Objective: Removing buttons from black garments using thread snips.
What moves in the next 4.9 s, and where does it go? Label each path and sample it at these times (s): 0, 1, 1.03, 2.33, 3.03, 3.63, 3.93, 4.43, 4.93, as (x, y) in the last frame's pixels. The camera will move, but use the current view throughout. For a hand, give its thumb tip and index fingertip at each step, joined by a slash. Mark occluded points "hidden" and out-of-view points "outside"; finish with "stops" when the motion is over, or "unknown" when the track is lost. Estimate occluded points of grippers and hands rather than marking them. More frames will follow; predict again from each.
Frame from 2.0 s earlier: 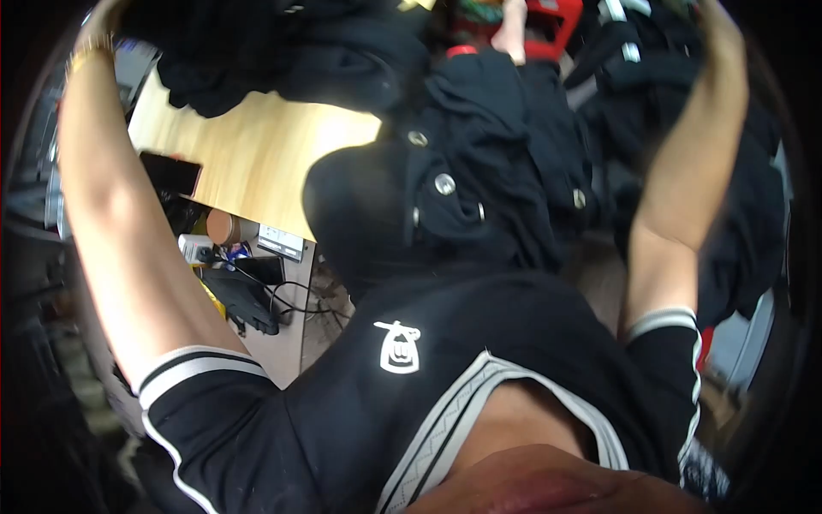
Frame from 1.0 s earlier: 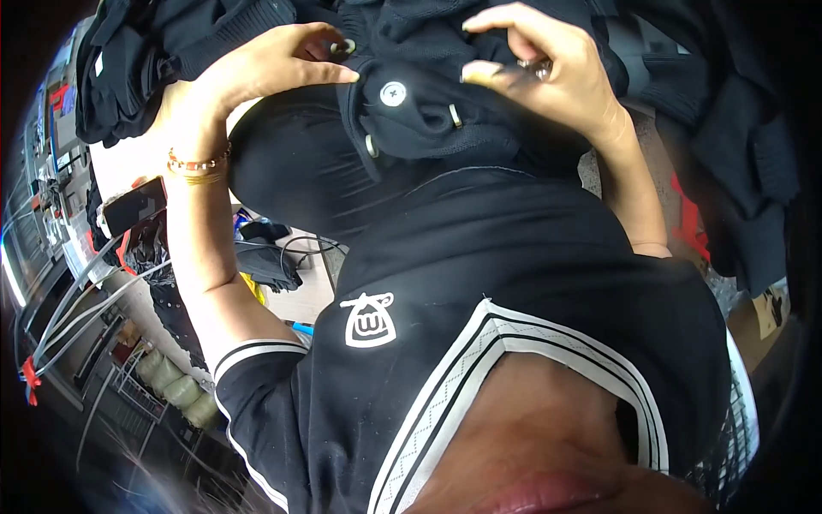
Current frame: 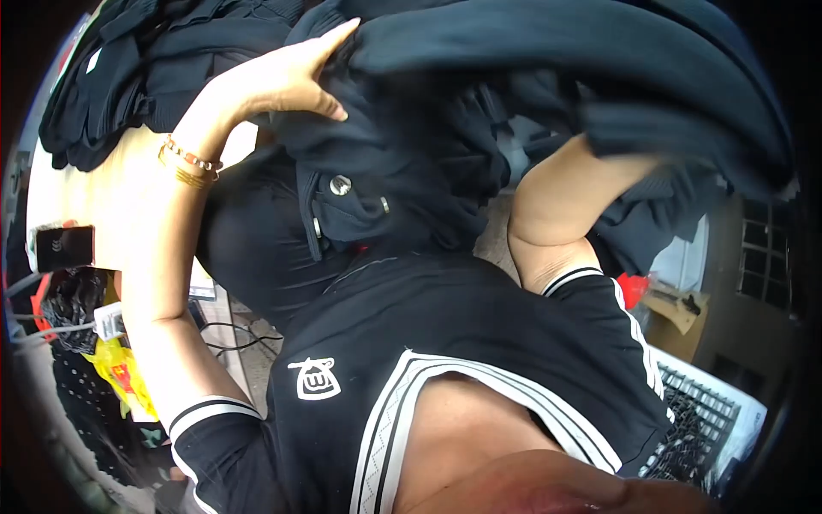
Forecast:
black knit cardigan with buttons: (527, 71) (404, 88) (393, 104) (328, 125) (328, 134) (336, 149) (348, 156) (341, 178) (333, 163)
metal thread snips: hidden (668, 234) (642, 223) (300, 118) (289, 142) (274, 147) (264, 147) (265, 133) (263, 120)
left hand: (338, 112)/(366, 22) (170, 19)/outside (182, 43)/(201, 18) (241, 140)/(218, 118) (236, 170)/(202, 129) (220, 171)/(192, 134) (214, 171)/(187, 137) (221, 160)/(201, 113) (221, 137)/(224, 111)
right hand: (651, 43)/outside (506, 208)/(493, 190) (510, 223)/(497, 206) (304, 133)/(279, 103) (301, 156)/(266, 120) (284, 164)/(256, 127) (273, 160)/(255, 121) (275, 141)/(257, 109) (272, 134)/(256, 103)

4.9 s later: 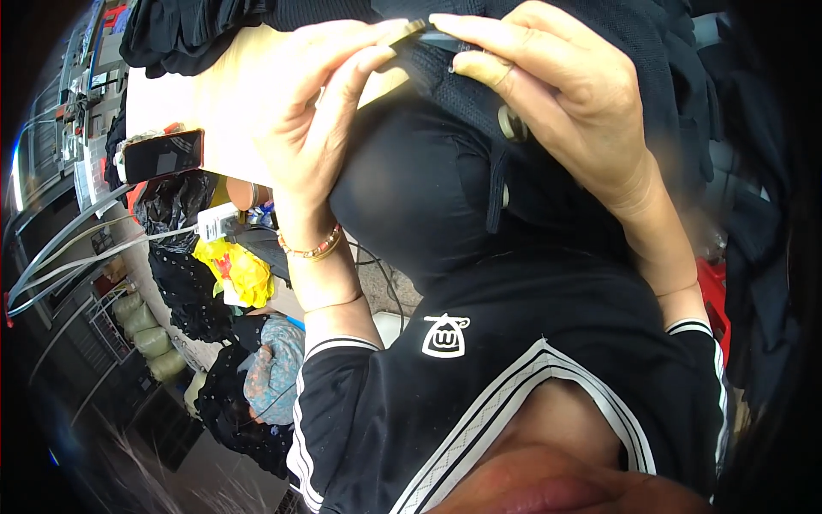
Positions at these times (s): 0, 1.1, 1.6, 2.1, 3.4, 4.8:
black knit cardigan with buttons: (533, 116) (530, 114) (538, 117) (528, 109) (537, 127) (551, 127)
metal thread snips: (456, 42) (453, 44) (480, 26) (560, 86) (451, 65) (486, 51)
left hand: (380, 54)/(384, 18) (357, 57)/(367, 36) (330, 51)/(341, 31) (344, 39)/(337, 22) (392, 48)/(406, 37) (389, 51)/(409, 30)
right hand: (468, 66)/(445, 14) (464, 65)/(434, 18) (486, 52)/outside (561, 105)/(539, 62) (456, 80)/(446, 52) (495, 66)/(467, 16)

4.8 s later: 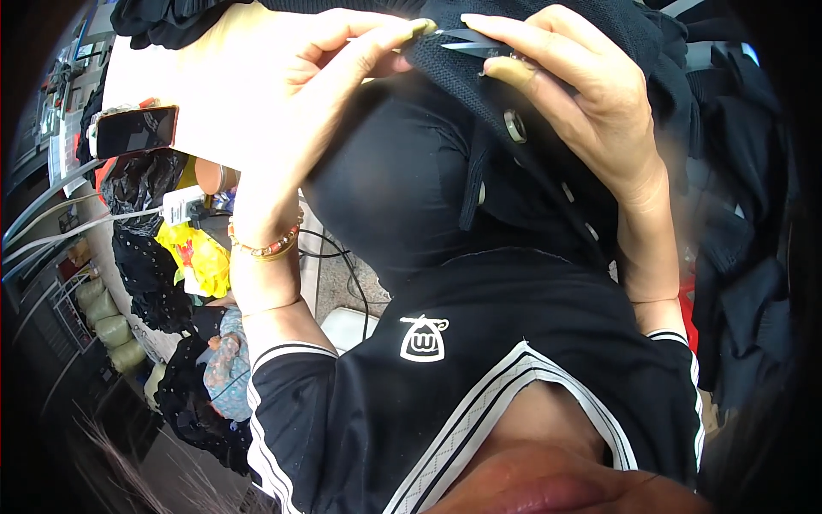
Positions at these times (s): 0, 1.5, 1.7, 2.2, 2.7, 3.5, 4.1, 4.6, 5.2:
black knit cardigan with buttons: (539, 128) (534, 125) (537, 126) (528, 131) (527, 120) (521, 95) (549, 87) (537, 87) (536, 117)
metal thread snips: (485, 46) (473, 48) (472, 49) (453, 53) (541, 67) (594, 66) (636, 38) (622, 29) (492, 36)
left hand: (386, 35)/(409, 18) (398, 42)/(429, 27) (398, 37)/(427, 23) (409, 46)/(432, 31) (301, 17)/(298, 6) (375, 28)/(389, 16) (405, 58)/outside (367, 26)/(382, 14) (384, 31)/(403, 13)
right hand: (492, 63)/(474, 10) (479, 62)/(456, 17) (484, 64)/(458, 18) (468, 63)/(441, 27) (540, 90)/(514, 36) (561, 56)/(555, 35) (606, 47)/(597, 22) (593, 34)/outside (501, 64)/(474, 12)

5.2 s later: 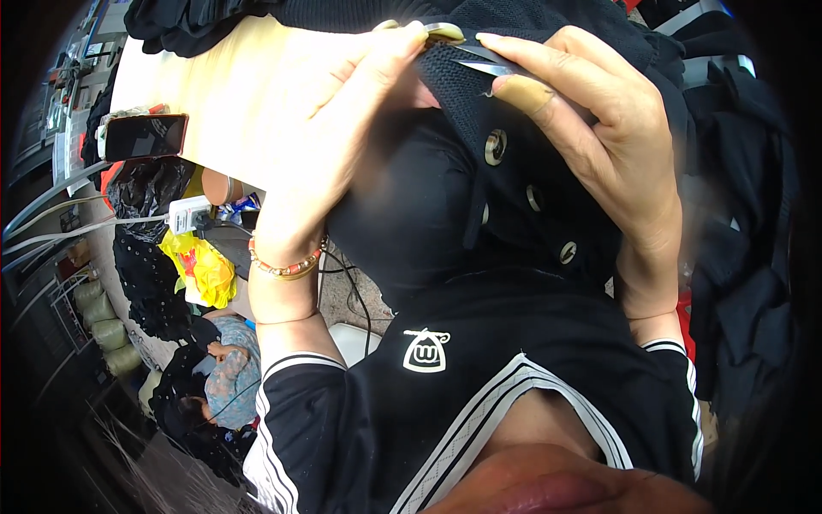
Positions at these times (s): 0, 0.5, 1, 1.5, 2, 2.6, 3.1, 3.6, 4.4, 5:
black knit cardigan with buttons: (539, 141) (534, 139) (535, 135) (544, 140) (540, 140) (538, 141) (533, 146) (522, 145) (548, 165) (531, 145)
metal thread snips: (501, 64) (492, 60) (492, 61) (495, 65) (492, 62) (526, 72) (532, 70) (538, 92) (515, 109) (515, 59)
left hand: (400, 55)/(417, 38) (402, 51)/(433, 39) (408, 45)/(439, 41) (413, 46)/(438, 42) (398, 37)/(428, 31) (337, 40)/(342, 37) (424, 94)/(419, 78) (403, 56)/(411, 32) (445, 61)/(448, 36) (436, 98)/(435, 38)
right hand: (509, 91)/(485, 41) (499, 89)/(476, 35) (500, 89)/(476, 42) (501, 87)/(484, 46) (497, 86)/(481, 44) (520, 94)/(515, 52) (519, 85)/(521, 51) (530, 113)/(526, 62) (513, 128)/(508, 75) (515, 89)/(507, 48)

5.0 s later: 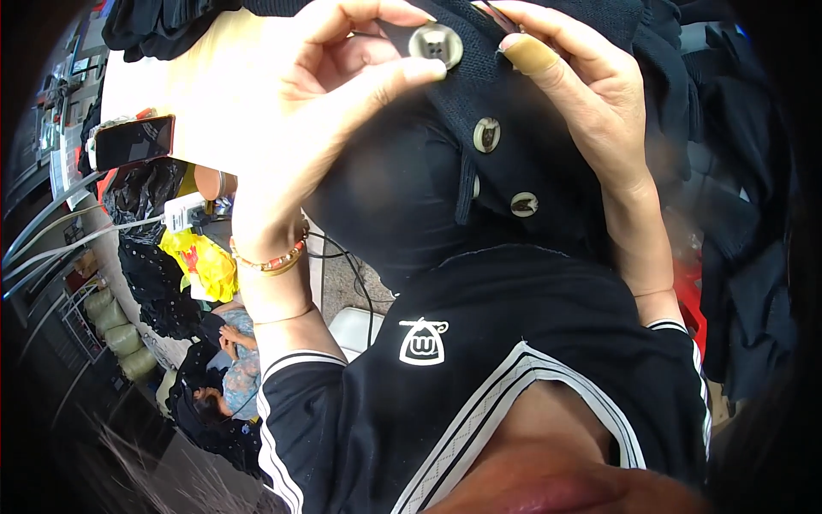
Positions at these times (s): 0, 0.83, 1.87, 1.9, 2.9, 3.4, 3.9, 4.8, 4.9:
black knit cardigan with buttons: (527, 109) (537, 122) (545, 116) (544, 116) (539, 123) (538, 116) (507, 94) (530, 71) (538, 67)
metal thread snips: (501, 19) hidden (498, 34) (498, 35) (480, 44) (493, 29) (520, 26) (609, 54) (624, 46)
left hand: (417, 66)/(409, 3) (446, 74)/(452, 26) (375, 41)/(388, 13) (375, 41)/(388, 14) (372, 46)/(382, 20) (368, 37)/(377, 15) outside (400, 10)/(432, 15) (383, 20)/outside
right hand: (504, 51)/(491, 9) (530, 43)/(505, 11) (505, 54)/(490, 1) (504, 54)/(489, 1) (491, 61)/(462, 14) (495, 52)/(483, 9) (516, 48)/(511, 2) (582, 83)/(556, 50) (599, 78)/(565, 42)

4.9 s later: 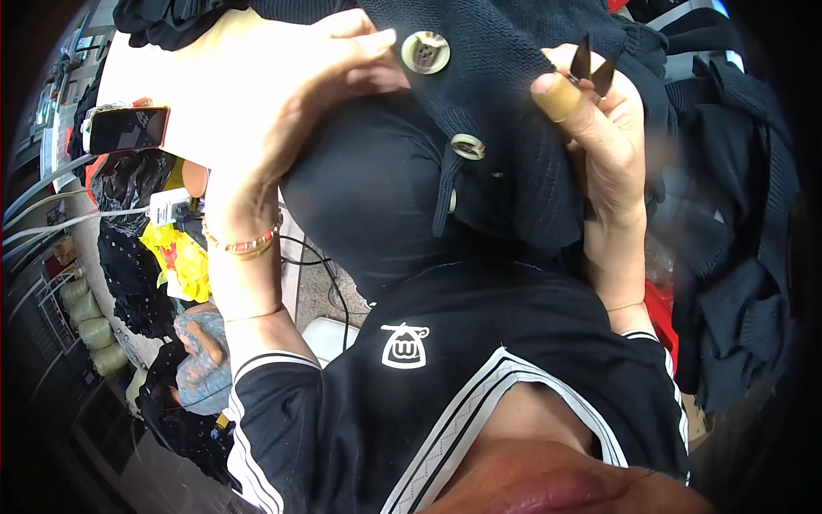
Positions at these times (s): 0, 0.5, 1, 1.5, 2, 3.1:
black knit cardigan with buttons: (507, 90) (513, 69) (488, 92) (474, 101) (471, 105) (477, 112)
metal thread snips: (590, 71) (608, 82) (556, 91) (484, 44) (470, 53) (463, 60)
left hand: (373, 41)/(408, 19) (361, 28)/outside (386, 52)/(400, 17) (328, 45)/(333, 25) (339, 46)/(351, 25) (371, 53)/(380, 42)
right hand: (562, 101)/(535, 68) (570, 102)/(565, 77) (522, 130)/(514, 69) (475, 63)/(467, 2) (485, 81)/(454, 29) (493, 80)/(460, 36)

